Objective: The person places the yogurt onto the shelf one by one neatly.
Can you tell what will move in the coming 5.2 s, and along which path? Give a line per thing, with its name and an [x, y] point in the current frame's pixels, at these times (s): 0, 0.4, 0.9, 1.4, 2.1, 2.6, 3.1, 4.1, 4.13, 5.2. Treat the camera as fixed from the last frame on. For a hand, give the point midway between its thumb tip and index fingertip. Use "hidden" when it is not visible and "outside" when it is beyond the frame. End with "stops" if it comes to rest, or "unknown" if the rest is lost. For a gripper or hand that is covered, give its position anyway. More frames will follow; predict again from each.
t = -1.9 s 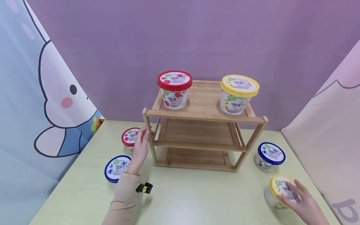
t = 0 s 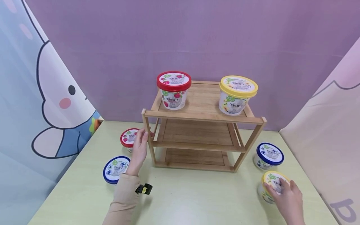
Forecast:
yellow-lidded yogurt tub: [274, 187] [274, 187] [274, 187] [273, 186] [270, 184] [271, 184] [271, 185] [255, 171] [253, 170] [225, 158]
right hand: [274, 184] [277, 185] [277, 189] [275, 187] [272, 186] [273, 185] [275, 185] [257, 173] [256, 172] [225, 160]

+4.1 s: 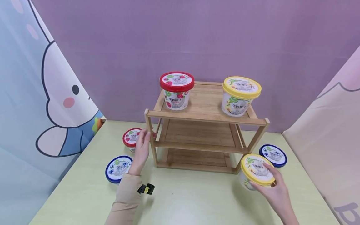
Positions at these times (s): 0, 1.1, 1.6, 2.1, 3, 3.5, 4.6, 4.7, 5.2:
yellow-lidded yogurt tub: [256, 172] [227, 159] [212, 152] [199, 147] [180, 134] [177, 129] [174, 126] stops
right hand: [258, 174] [228, 161] [212, 154] [198, 147] [178, 132] [176, 123] [174, 119] stops

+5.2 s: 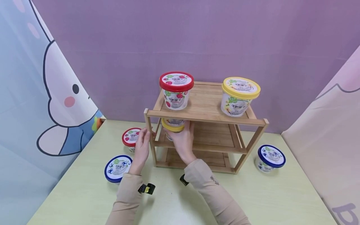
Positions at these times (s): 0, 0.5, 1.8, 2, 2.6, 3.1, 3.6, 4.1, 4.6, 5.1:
right hand: [173, 120] [174, 121] [184, 136] [186, 139] [199, 146] [213, 151] [225, 157] [243, 164] [255, 163] [264, 159]

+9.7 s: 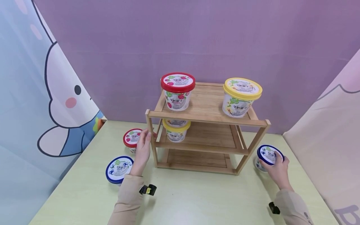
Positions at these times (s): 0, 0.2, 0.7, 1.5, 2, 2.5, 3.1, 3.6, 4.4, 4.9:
blue-lidded yogurt tub: [269, 159] [269, 159] [269, 159] [271, 159] [273, 161] [276, 163] [270, 163] [262, 161] [238, 152] [230, 145]
right hand: [268, 157] [268, 157] [268, 157] [270, 157] [272, 159] [275, 162] [270, 162] [261, 162] [237, 152] [229, 143]

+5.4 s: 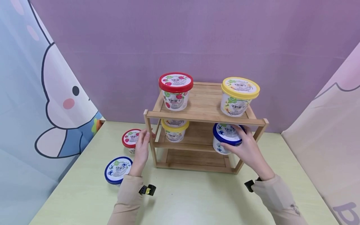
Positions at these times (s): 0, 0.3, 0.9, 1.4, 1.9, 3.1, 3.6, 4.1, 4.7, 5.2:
right hand: [226, 133] [226, 126] [225, 122] [225, 122] [225, 123] [232, 135] [246, 139] [264, 138] [264, 137] [258, 136]

